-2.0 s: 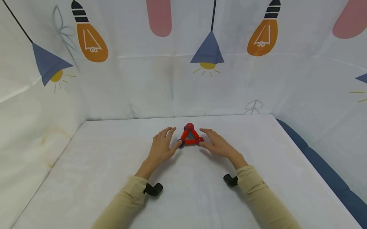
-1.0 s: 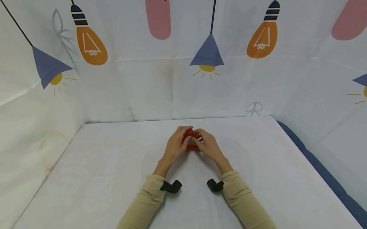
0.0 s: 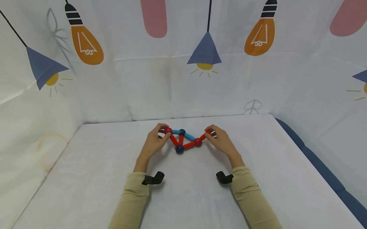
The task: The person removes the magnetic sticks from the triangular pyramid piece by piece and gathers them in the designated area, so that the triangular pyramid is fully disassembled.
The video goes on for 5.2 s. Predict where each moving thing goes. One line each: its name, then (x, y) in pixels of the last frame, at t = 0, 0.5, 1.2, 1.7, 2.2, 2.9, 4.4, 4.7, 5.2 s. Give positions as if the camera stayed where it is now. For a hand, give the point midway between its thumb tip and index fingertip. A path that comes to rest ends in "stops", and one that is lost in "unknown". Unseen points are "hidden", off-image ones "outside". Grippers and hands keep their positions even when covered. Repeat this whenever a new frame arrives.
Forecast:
red magnetic ball: (168, 131) (163, 142) (163, 143) (163, 144) (164, 145) (168, 127) stops
dark blue magnetic ball: (182, 132) (181, 135) (173, 138) (179, 137) (185, 136) stops
red magnetic stick: (174, 140) (171, 147) (172, 149) (173, 150) (172, 151) (173, 154) stops
red magnetic stick: (204, 136) (206, 145) (208, 144) (212, 149) stops
light blue magnetic stick: (175, 132) (172, 139) (169, 142) (175, 139) stops
left hand: (169, 131) (163, 142) (165, 144) (165, 145) (166, 146) (170, 126) (178, 156) stops
right hand: (206, 134) (208, 143) (170, 142) (172, 139) (172, 153) (172, 156) (181, 156) stops

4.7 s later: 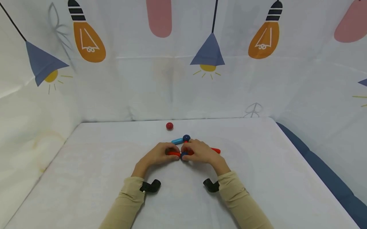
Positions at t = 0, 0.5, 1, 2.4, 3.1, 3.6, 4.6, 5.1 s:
dark blue magnetic ball: (186, 138) (187, 138) (188, 138) (186, 141) (185, 143) (186, 143) (185, 145) (182, 147)
dark blue magnetic ball: (183, 156) (184, 155) (187, 157) (190, 160) (191, 161) (191, 162) (193, 165) (193, 166)
red magnetic stick: (174, 154) (175, 155) (164, 143) (159, 140) stops
red magnetic stick: (190, 153) hidden hidden (196, 156) (196, 156) (196, 157) stops
red magnetic stick: (186, 142) (186, 142) (188, 143) (188, 151) (188, 152) (188, 152) (188, 155) (187, 157)
light blue magnetic stick: (177, 141) (177, 141) (179, 141) (178, 146) (176, 147) (168, 145) (161, 144) (160, 143)
left hand: (178, 157) (178, 158) (167, 145) (180, 147) (177, 149) (169, 147) (164, 144) (185, 148)
right hand: (183, 158) (183, 157) (186, 158) (187, 144) (188, 144) (188, 144) (189, 148) (187, 148)

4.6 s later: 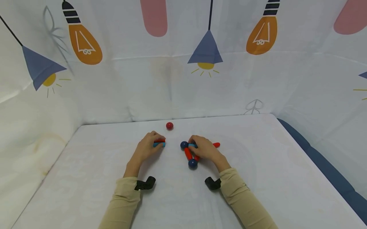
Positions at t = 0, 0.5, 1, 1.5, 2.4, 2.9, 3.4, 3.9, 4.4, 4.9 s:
dark blue magnetic ball: (184, 145) (181, 147) (179, 150) (179, 147) (179, 125) stops
dark blue magnetic ball: (193, 164) (193, 166) (195, 165) (194, 164) (193, 162) (193, 160) (193, 159) (189, 151) stops
red magnetic stick: (216, 145) (213, 144) (216, 143) (214, 144) (215, 143) (216, 144) (221, 147) (222, 151) (222, 151) hidden
red magnetic stick: (188, 154) (187, 157) (187, 158) (184, 155) (186, 158) (185, 158) (185, 154) (179, 152) (174, 153) (161, 148)
light blue magnetic stick: (192, 146) (192, 145) hidden hidden (197, 145) (197, 144) (200, 143) (202, 138) (201, 138) hidden
left hand: (164, 144) (184, 148) (181, 152) (181, 149) (180, 127) (180, 126) (185, 135) (181, 154) (177, 155) (162, 150)
right hand: (189, 147) (187, 148) (187, 148) (184, 159) (187, 164) (185, 163) (188, 161) (186, 153) (186, 154) (189, 152)

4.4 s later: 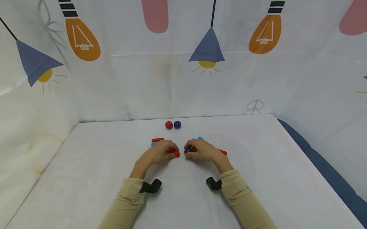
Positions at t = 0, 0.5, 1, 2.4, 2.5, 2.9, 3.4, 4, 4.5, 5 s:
dark blue magnetic ball: (188, 151) (189, 152) (187, 152) (186, 122) (186, 121) (187, 122) (185, 123) stops
red magnetic stick: (223, 152) hidden hidden hidden hidden hidden hidden (209, 142) (188, 142) (187, 144)
red magnetic stick: hidden hidden (196, 150) (190, 151) (190, 151) (191, 148) (191, 155) (196, 162) hidden hidden
red magnetic stick: (174, 153) (160, 148) (158, 148) hidden hidden hidden hidden (155, 149) stops
light blue magnetic stick: (201, 139) hidden hidden hidden hidden hidden hidden (191, 147) (185, 152) (185, 153)
left hand: (176, 155) (161, 150) (163, 150) (188, 125) (188, 124) (189, 124) (190, 126) (190, 149) (185, 155) (185, 157)
right hand: (185, 154) (189, 152) (192, 153) (188, 155) (187, 155) (187, 154) (192, 151) (194, 162) (202, 159) (193, 151)

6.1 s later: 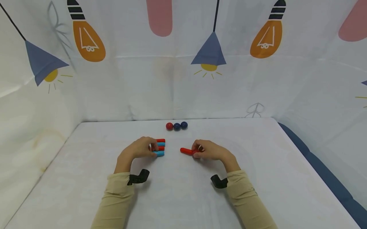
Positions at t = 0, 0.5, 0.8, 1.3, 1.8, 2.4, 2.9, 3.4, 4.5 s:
red magnetic ball: (195, 153) (194, 155) (195, 154) (191, 156) (194, 155) (195, 155) (189, 152) (189, 128) (194, 124)
red magnetic stick: (186, 151) (185, 154) (186, 156) (178, 160) (161, 157) (161, 157) (156, 157) hidden hidden
red magnetic stick: hidden hidden hidden hidden hidden (202, 153) (196, 152) (195, 157) (196, 155)
left hand: (155, 155) (181, 156) (187, 159) (178, 164) (160, 159) (164, 157) (192, 155) (191, 131) (196, 123)

